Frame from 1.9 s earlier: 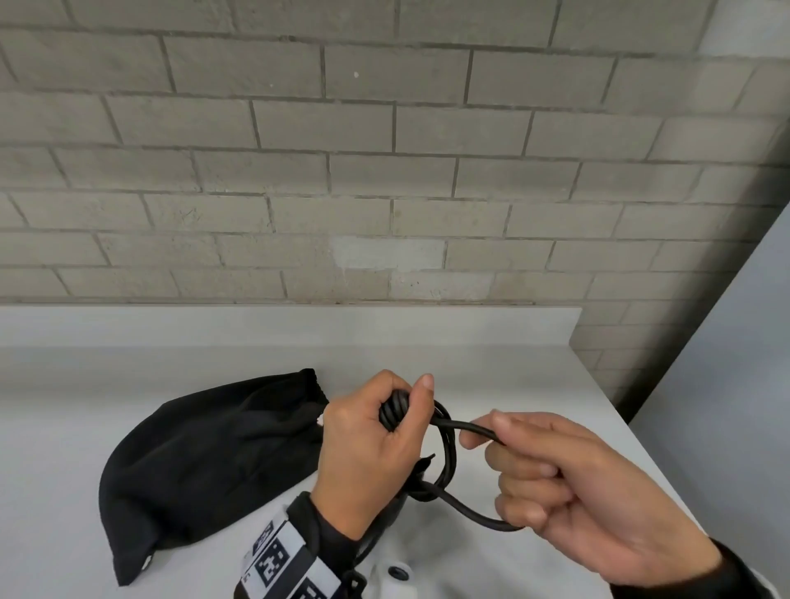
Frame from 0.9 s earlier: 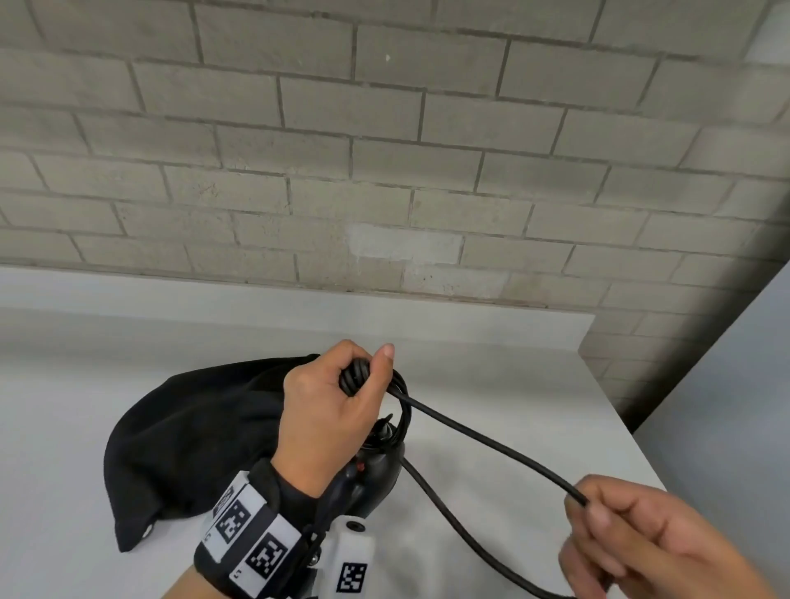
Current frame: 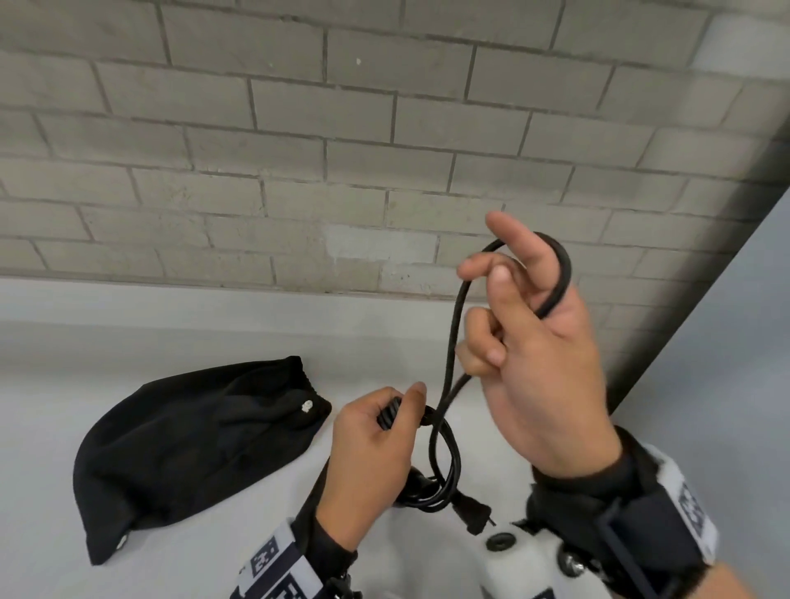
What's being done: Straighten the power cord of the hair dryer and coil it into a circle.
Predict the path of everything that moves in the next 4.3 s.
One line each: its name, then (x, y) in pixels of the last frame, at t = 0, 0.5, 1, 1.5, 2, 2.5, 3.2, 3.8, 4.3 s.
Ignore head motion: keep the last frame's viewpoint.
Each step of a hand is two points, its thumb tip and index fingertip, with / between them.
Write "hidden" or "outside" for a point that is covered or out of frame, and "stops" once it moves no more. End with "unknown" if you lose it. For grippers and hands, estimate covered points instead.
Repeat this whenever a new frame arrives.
black hair dryer with power cord: (420, 487) (376, 450) (366, 444) (365, 445) (393, 482) (381, 477) (369, 459) (370, 463) (367, 455)
left hand: (422, 385)/(424, 438) (372, 352)/(366, 397) (363, 352)/(361, 389) (373, 351)/(358, 387) (432, 462)/(381, 434) (393, 409)/(377, 425) (373, 387)/(371, 411) (383, 378)/(371, 399) (381, 369)/(372, 390)
right hand: (502, 274)/(488, 230) (614, 284)/(581, 278) (463, 469)/(468, 431) (405, 478)/(408, 442) (409, 358)/(402, 376) (396, 389)/(383, 394) (374, 444)/(398, 422) (405, 407)/(407, 451) (417, 430)/(398, 459)

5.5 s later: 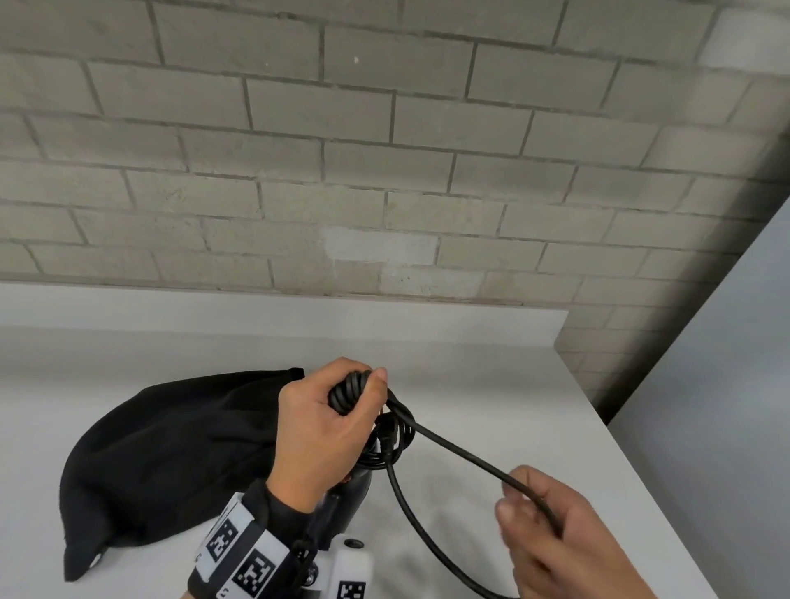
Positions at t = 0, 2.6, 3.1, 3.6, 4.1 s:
black hair dryer with power cord: (374, 455) hidden hidden (365, 516) (365, 524)

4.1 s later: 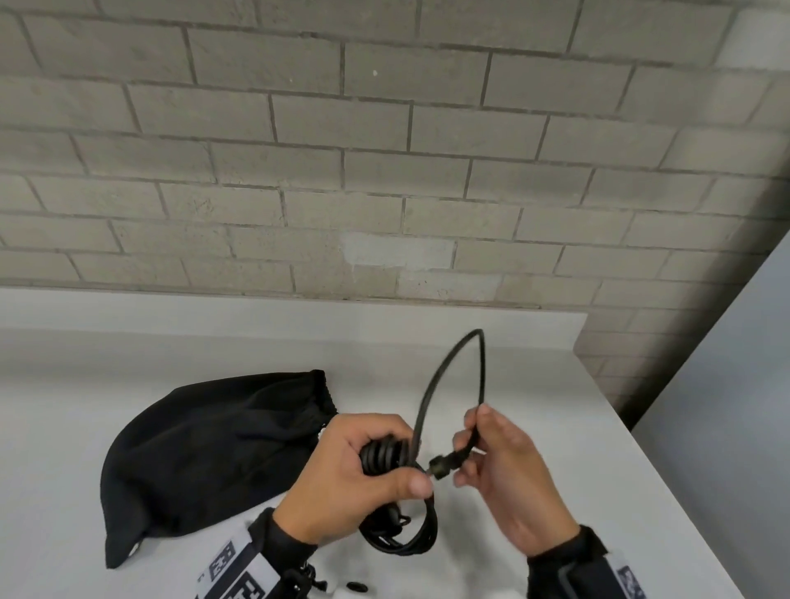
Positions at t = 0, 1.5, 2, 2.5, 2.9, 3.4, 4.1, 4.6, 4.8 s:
black hair dryer with power cord: (390, 516) hidden hidden hidden (391, 514) (438, 487) (445, 533) (418, 523) (425, 535)

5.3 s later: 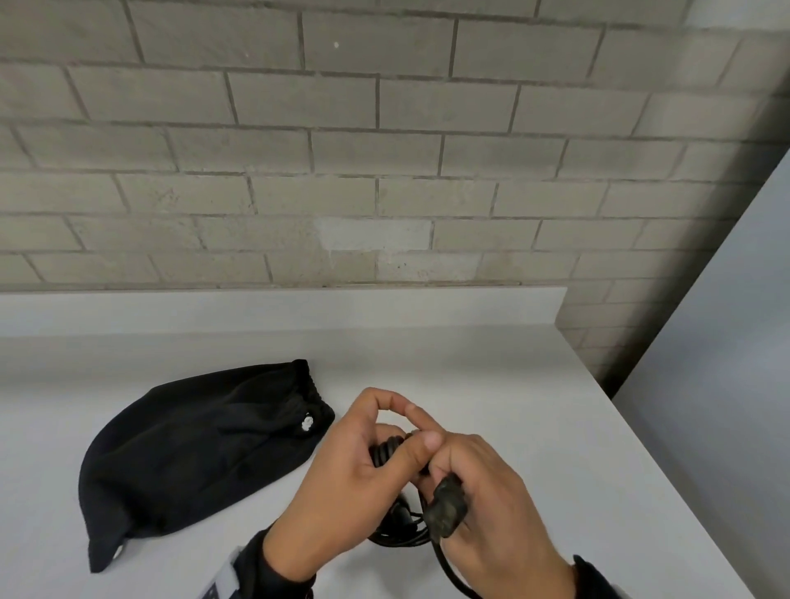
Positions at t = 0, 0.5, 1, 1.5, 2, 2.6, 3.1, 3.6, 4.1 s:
black hair dryer with power cord: (400, 519) (403, 529) (399, 523) (405, 526) (386, 492) (378, 531) (421, 538) (375, 500) (364, 489)
left hand: (437, 435)/(422, 415) (451, 457)/(418, 429) (446, 445)/(414, 448) (440, 463)/(455, 446) (391, 432)/(394, 438) (412, 469)/(412, 476) outside/(439, 559) (412, 505)/(391, 503) (370, 435)/(367, 446)
right hand: (432, 491)/(435, 494) (426, 489)/(444, 510) (414, 476)/(463, 485) (405, 474)/(430, 490) (480, 460)/(507, 461) (738, 269)/(678, 285) (618, 213)/(609, 215) (521, 374)/(520, 364) (460, 458)/(440, 454)

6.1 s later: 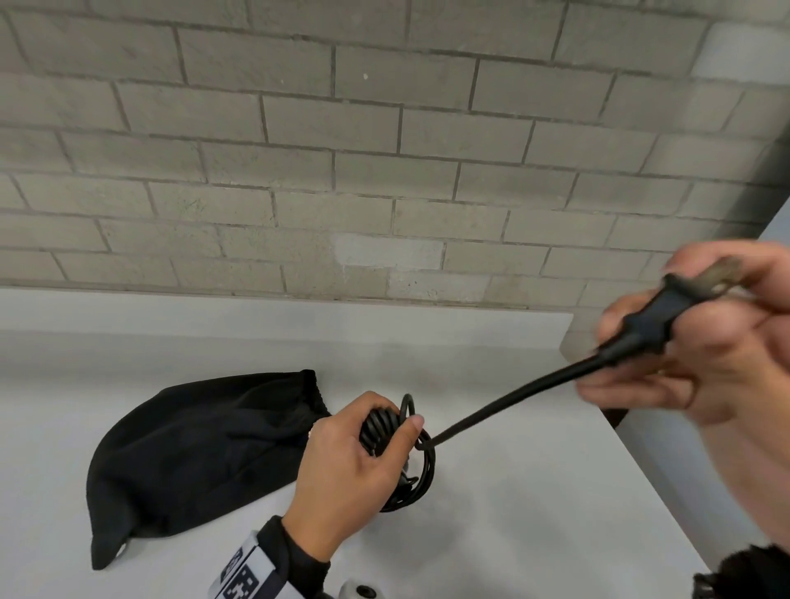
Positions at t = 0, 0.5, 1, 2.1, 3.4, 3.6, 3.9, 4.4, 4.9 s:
black hair dryer with power cord: (405, 479) (405, 477) (405, 482) (387, 494) (408, 473) (411, 464) (419, 469) (436, 477) (409, 465)
left hand: (422, 419)/(406, 429) (418, 422)/(426, 407) (443, 516)/(427, 457) (404, 447)/(398, 434) (418, 427)/(410, 422) (419, 417)/(412, 415) (432, 419)/(421, 419) (463, 432)/(446, 428) (439, 411)/(421, 409)

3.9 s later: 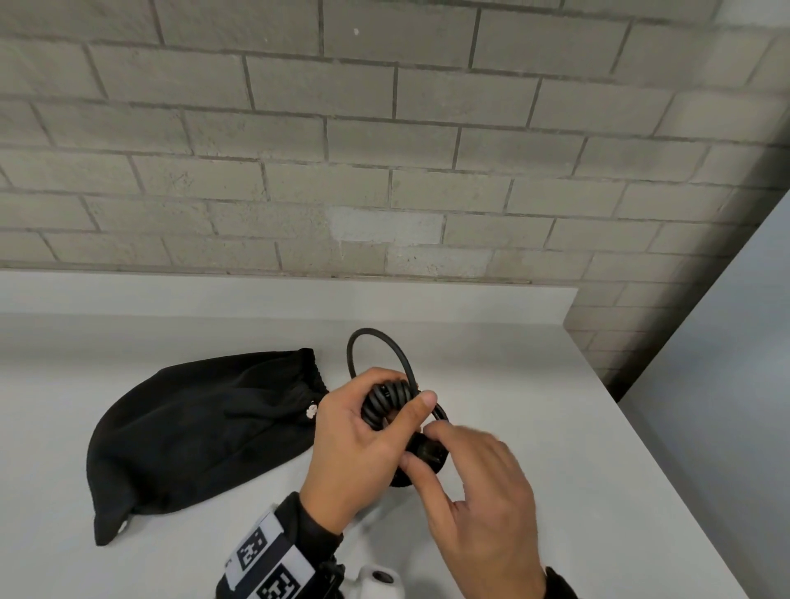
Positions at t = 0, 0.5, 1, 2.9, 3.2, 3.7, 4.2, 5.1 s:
black hair dryer with power cord: (415, 447) (433, 455) (405, 444) (403, 457) (408, 462) (390, 481) (399, 472) (402, 465)
left hand: (428, 396)/(418, 396) (461, 410)/(444, 406) (436, 388)/(418, 387) (429, 397)/(420, 379) (455, 489)/(440, 425) (429, 452)/(411, 420) (428, 430)/(421, 395) (422, 424)/(412, 402)
right hand: (406, 455)/(420, 428) (419, 462)/(443, 445) (479, 486)/(525, 480) outside/(722, 344) (592, 243)/(592, 230) (461, 369)/(454, 372) (410, 419)/(398, 414) (411, 509)/(427, 439)

